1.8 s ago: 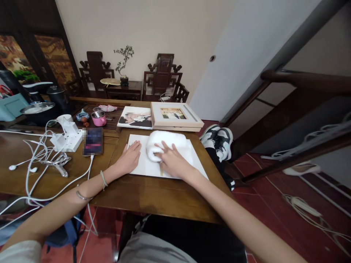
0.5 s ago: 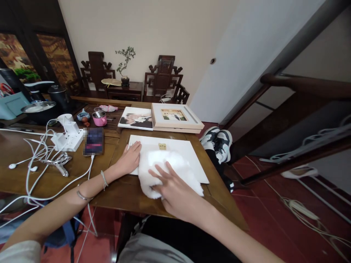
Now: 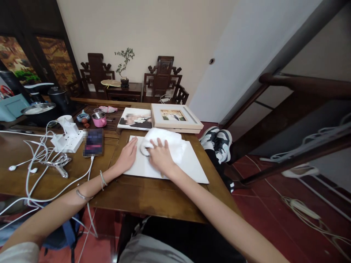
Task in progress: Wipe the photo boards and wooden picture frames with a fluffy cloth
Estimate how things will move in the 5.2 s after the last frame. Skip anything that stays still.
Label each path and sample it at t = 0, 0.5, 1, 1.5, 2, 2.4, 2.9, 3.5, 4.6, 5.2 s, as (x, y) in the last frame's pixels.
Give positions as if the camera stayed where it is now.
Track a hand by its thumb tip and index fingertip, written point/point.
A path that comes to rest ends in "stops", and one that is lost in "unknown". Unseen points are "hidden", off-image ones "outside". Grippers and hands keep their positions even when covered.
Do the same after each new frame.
fluffy white cloth: (163, 143) (161, 160) (142, 135) (188, 149) (183, 145) (186, 150) (186, 151) (201, 180) (172, 151) (174, 177)
left hand: (137, 146)/(139, 140) (139, 150)/(141, 143) (139, 154)/(143, 147) stops
right hand: (151, 157)/(146, 152) (170, 176)/(156, 174) (140, 140)/(134, 140) (194, 162)/(181, 159) (191, 157)/(178, 154) (194, 164)/(182, 162) (196, 162)/(183, 158) (217, 199)/(199, 194) (174, 166)/(159, 160) (176, 202)/(159, 196)

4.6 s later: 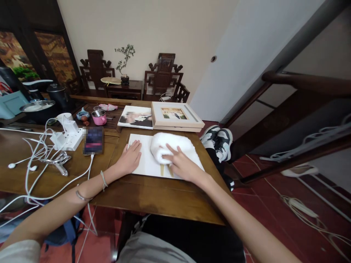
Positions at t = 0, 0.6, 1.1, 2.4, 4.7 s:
fluffy white cloth: (172, 149) (174, 176) (162, 144) (165, 154) hidden
right hand: (174, 165)/(159, 158) (177, 201)/(159, 195) (155, 158)/(147, 152) (172, 168)/(156, 166) unknown

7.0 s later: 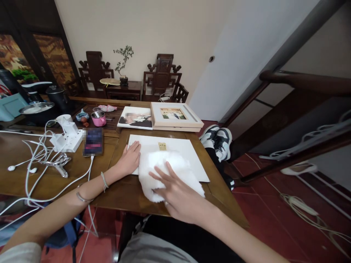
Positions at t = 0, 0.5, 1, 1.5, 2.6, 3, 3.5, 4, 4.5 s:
fluffy white cloth: (166, 175) (161, 140) (163, 162) (151, 151) (172, 138) (198, 171) (181, 137) (194, 167) (171, 153)
left hand: (139, 153)/(142, 146) (139, 153)/(143, 146) (139, 154)/(143, 146) (134, 140)/(136, 133) (141, 155)/(145, 148) stops
right hand: (168, 197)/(152, 190) (156, 155)/(148, 149) (174, 182)/(159, 179) (149, 170)/(138, 167) (173, 141)/(166, 139) (213, 185)/(198, 181) (185, 145)/(177, 144) (209, 179)/(197, 176) (174, 174)/(157, 170)

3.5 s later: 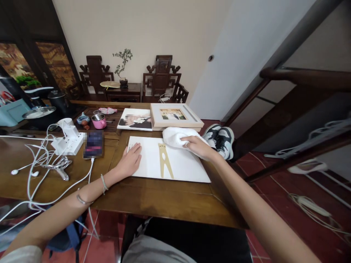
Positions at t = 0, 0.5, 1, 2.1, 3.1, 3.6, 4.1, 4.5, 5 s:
fluffy white cloth: (181, 137) (195, 168) (171, 154) (174, 175) (165, 160) (151, 154) (161, 142) (151, 137) (196, 166)
left hand: (140, 155)/(144, 148) (141, 156)/(144, 148) (141, 156)/(144, 148) (140, 156)/(145, 149) (140, 156)/(144, 149) (135, 143)/(137, 137) (140, 156)/(143, 149) stops
right hand: (186, 146)/(177, 145) (210, 180)/(198, 177) (174, 176)/(157, 171) (175, 198)/(157, 192) (169, 179)/(156, 174) (146, 173)/(137, 167) (161, 150)/(151, 149) (151, 140)/(144, 139) (208, 174)/(198, 172)

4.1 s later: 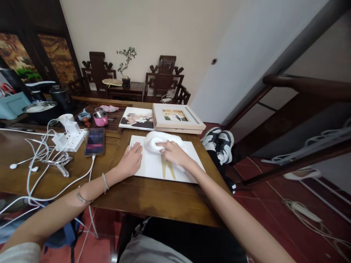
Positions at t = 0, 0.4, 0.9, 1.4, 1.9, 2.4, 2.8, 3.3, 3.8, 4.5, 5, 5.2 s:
fluffy white cloth: (163, 142) (153, 136) (197, 168) (183, 139) (196, 171) (176, 142) (171, 165) (156, 146) (204, 157) (186, 161) (235, 184) (217, 186)
large dark wedding photo board with white back: (167, 159) (167, 159) (167, 159) (167, 159) (167, 159) (167, 159) (167, 159) (167, 159) (167, 159) (163, 158) (208, 135) (173, 168)
left hand: (141, 155)/(144, 148) (141, 155)/(144, 148) (141, 155)/(144, 148) (141, 155)/(144, 148) (141, 155)/(145, 148) (141, 155)/(145, 148) (141, 155)/(144, 148) (136, 143)/(135, 136) (138, 151)/(132, 138) (132, 140)/(128, 124) (144, 185)/(143, 171) (144, 193)/(146, 180)
right hand: (163, 150)/(153, 148) (153, 140)/(145, 138) (209, 176)/(199, 173) (186, 143)/(178, 140) (209, 181)/(200, 177) (173, 156)/(161, 151) (183, 179)/(168, 177) (153, 164)/(140, 160) (203, 176)/(190, 171) (176, 186)/(178, 189) (218, 148)/(221, 151) (195, 151)/(187, 158)

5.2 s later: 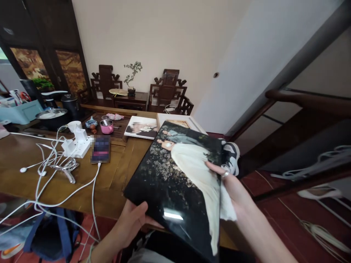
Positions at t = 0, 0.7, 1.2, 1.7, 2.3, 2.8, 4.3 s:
fluffy white cloth: (227, 201) (202, 176) (199, 179) stops
large dark wedding photo board with white back: (180, 179) (142, 172) (136, 167) (136, 167) (137, 145) hidden (141, 135)
left hand: (151, 203)/(152, 190) (127, 196)/(118, 180) (122, 188)/(113, 174) (120, 184)/(115, 173) (122, 168)/(124, 156) unknown
right hand: (202, 163)/(194, 170) (203, 194)/(194, 195) (156, 137)/(156, 136) (150, 134)/(148, 133) (152, 126)/(150, 127) (149, 134)/(146, 133) unknown

